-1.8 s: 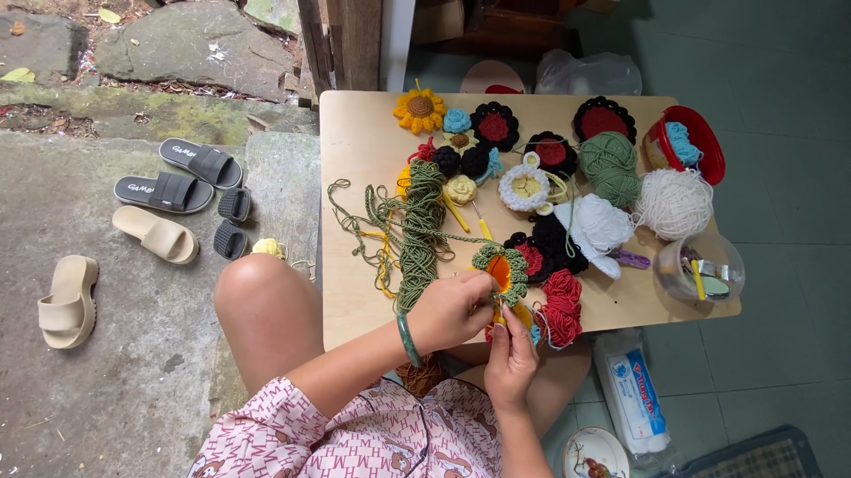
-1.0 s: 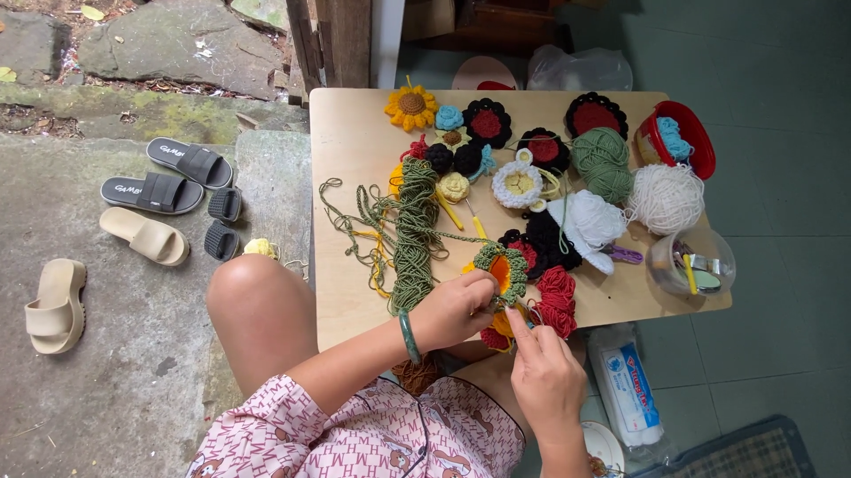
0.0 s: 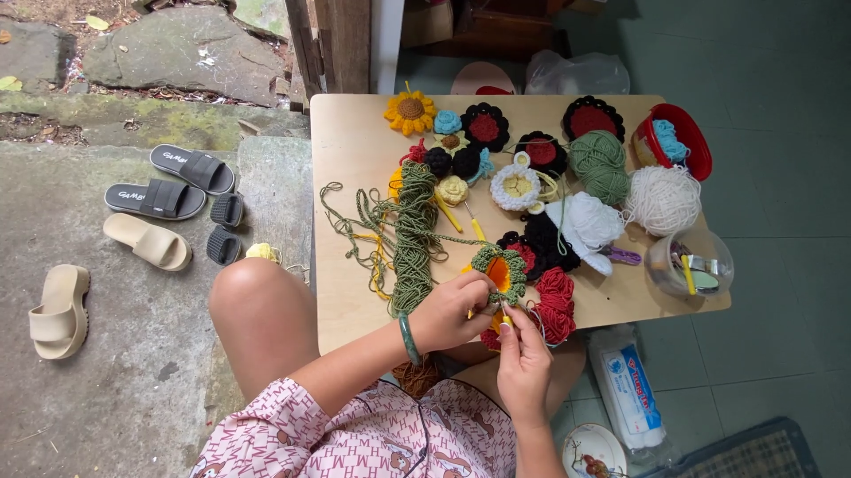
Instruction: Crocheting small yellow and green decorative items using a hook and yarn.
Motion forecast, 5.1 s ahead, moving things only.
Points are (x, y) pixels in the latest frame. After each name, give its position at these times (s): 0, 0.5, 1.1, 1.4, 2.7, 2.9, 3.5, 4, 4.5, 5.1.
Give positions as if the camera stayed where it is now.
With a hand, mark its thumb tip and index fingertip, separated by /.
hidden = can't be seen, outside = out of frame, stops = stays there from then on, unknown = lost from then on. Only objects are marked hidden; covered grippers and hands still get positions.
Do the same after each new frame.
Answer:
left hand: (489, 313)/(476, 309) (493, 329)/(473, 320) (482, 300)/(485, 295) (487, 308)/(516, 278) (481, 309)/(495, 269) (480, 313)/(494, 275) (485, 318)/(497, 276) (480, 314)/(496, 279) (480, 314)/(495, 282) (491, 307)/(508, 276)
right hand: (505, 329)/(505, 307) (503, 330)/(504, 308) (500, 331)/(500, 312) (498, 333)/(499, 312) (487, 329)/(497, 311) (490, 329)/(499, 313) (491, 334)/(499, 316) (494, 335)/(498, 315) (496, 336)/(499, 315) (507, 342)/(505, 319)

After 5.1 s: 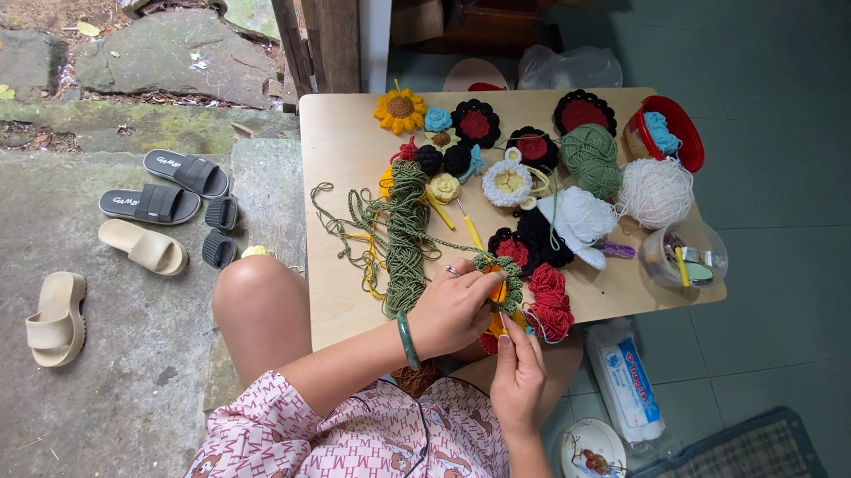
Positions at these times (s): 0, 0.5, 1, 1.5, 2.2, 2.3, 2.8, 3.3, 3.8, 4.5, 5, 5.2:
yellow-handled crochet hook: (505, 329) (497, 323) (490, 329) (497, 325) (522, 321) (521, 321) (513, 321) (506, 321) (504, 321) (497, 324) stops
left hand: (486, 305)/(502, 274) (485, 306)/(500, 276) (485, 305)/(498, 273) (484, 306)/(504, 273) (493, 318)/(519, 288) (495, 319)/(518, 293) (490, 304)/(511, 270) (489, 300)/(507, 263) (485, 298)/(506, 261) (482, 306)/(498, 272) (479, 314)/(499, 274) (491, 311)/(502, 272)
right hand: (502, 340)/(501, 317) (498, 334)/(499, 311) (498, 328)/(499, 307) (494, 339)/(504, 312) (535, 349)/(524, 323) (541, 345)/(528, 322) (538, 328)/(522, 304) (508, 336)/(503, 316) (501, 336)/(500, 315) (494, 338)/(497, 318) stops

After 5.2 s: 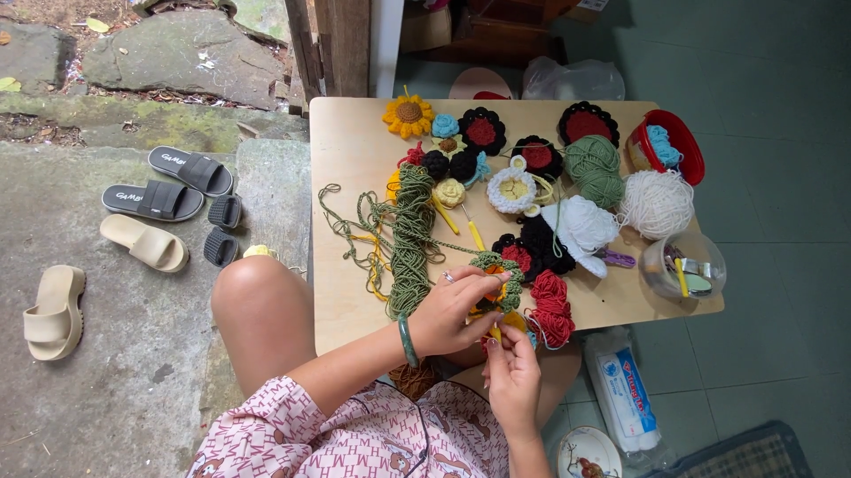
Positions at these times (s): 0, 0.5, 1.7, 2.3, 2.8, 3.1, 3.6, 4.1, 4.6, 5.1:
yellow-handled crochet hook: (496, 331) (497, 332) (497, 333) (500, 333) (506, 334) (505, 333) (517, 338) stops
left hand: (495, 314)/(507, 276) (485, 312)/(504, 283) (471, 356)/(463, 355) (467, 312)/(494, 289) (483, 312)/(495, 295) (483, 312)/(498, 296) (481, 306)/(491, 292) (487, 319)/(497, 308) (488, 320)/(492, 313) (490, 311)/(496, 303)
right hand: (492, 345)/(496, 325) (491, 347)/(498, 324) (493, 348)/(496, 324) (496, 347)/(500, 325) (502, 346)/(504, 323) (502, 345)/(502, 322) (509, 348)/(514, 322) stops

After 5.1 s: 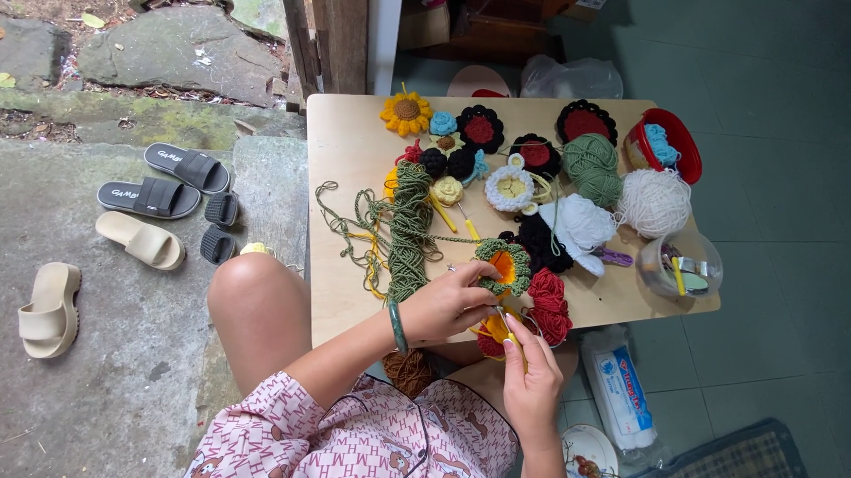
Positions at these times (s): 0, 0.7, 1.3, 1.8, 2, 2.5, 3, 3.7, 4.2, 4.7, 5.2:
green and orange crochet piece: (503, 267) (498, 268) (498, 271) (499, 271) (497, 274) (496, 281) (498, 284) (500, 284) stops
yellow-handled crochet hook: (512, 337) (514, 320) (516, 325) (514, 330) (512, 333) (493, 336) stops
left hand: (488, 310)/(494, 303) (477, 303)/(475, 301) (486, 272)/(490, 266) (475, 305)/(482, 286) (479, 303)/(480, 291) (471, 311)/(493, 295) (478, 313)/(480, 303) (481, 317)/(488, 306) (478, 322)/(483, 308) (479, 303)/(492, 293) (476, 310)/(492, 305)
right hand: (507, 346)/(509, 319) (489, 302)/(501, 275) (495, 304)/(501, 277) (492, 308)/(500, 279) (500, 329)/(514, 294) (486, 347)/(493, 336) (486, 347)/(493, 337) (493, 345)/(500, 337) (494, 344)/(515, 325) (494, 341)/(508, 320) (491, 342)/(505, 317)

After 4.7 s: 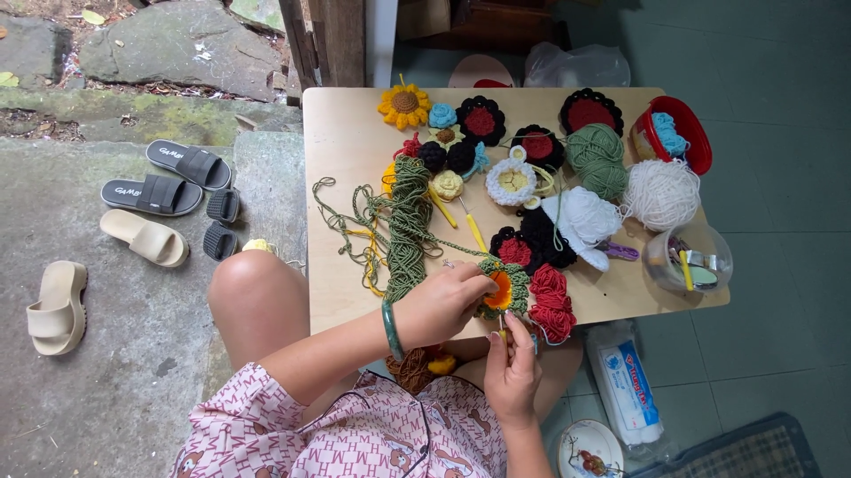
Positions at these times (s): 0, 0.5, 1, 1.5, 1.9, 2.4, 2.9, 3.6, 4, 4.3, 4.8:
green and orange crochet piece: (501, 289) (502, 287) (503, 287) (508, 287) (511, 288) (511, 288) (517, 288) (518, 288) (519, 286) (520, 287) (514, 282)
yellow-handled crochet hook: (503, 332) (500, 330) (497, 330) (502, 330) (501, 329) (515, 341) (518, 338) (520, 341) (520, 337) (520, 339) (514, 333)
left hand: (479, 300)/(492, 290) (476, 307)/(492, 302) (474, 300)/(496, 296) (476, 303)/(486, 298) (491, 321)/(495, 295) (485, 311)/(492, 302) (490, 314)/(489, 307) (492, 320)/(496, 308) (494, 316)/(496, 305) (497, 316)/(499, 303) (483, 304)/(495, 289)
right hand: (495, 338)/(509, 316) (492, 339)/(506, 313) (489, 336)/(497, 312) (493, 338)/(517, 311) (495, 340)/(521, 312) (506, 342)/(519, 314) (517, 343)/(516, 314) (526, 342)/(517, 311) (521, 344)/(519, 311) (519, 346)/(524, 309) (514, 342)/(516, 311)

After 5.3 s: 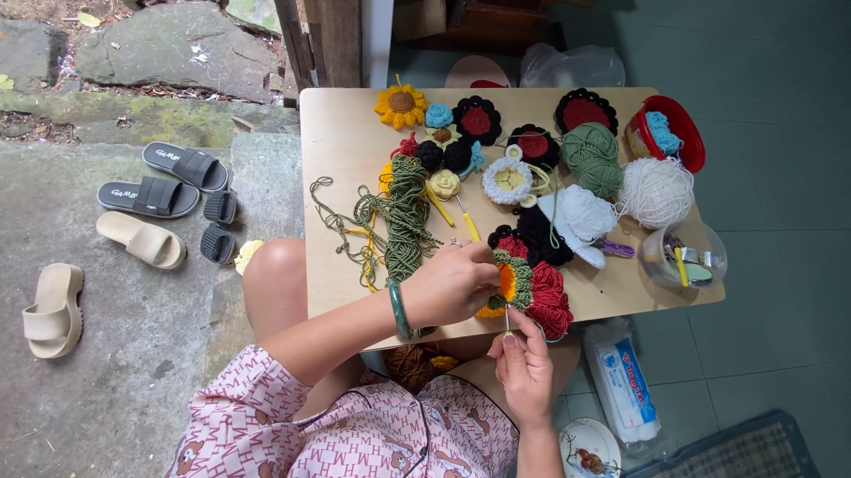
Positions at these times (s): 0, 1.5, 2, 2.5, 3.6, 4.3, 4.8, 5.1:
left hand: (488, 291)/(495, 288) (476, 314)/(488, 297) (489, 304)/(479, 300) (494, 323)/(491, 310) (488, 324)/(489, 307) stops
right hand: (508, 341)/(510, 310) (503, 337)/(507, 308) (508, 340)/(508, 316) (514, 334)/(512, 322) (513, 344)/(516, 331) (518, 349)/(513, 337) stops

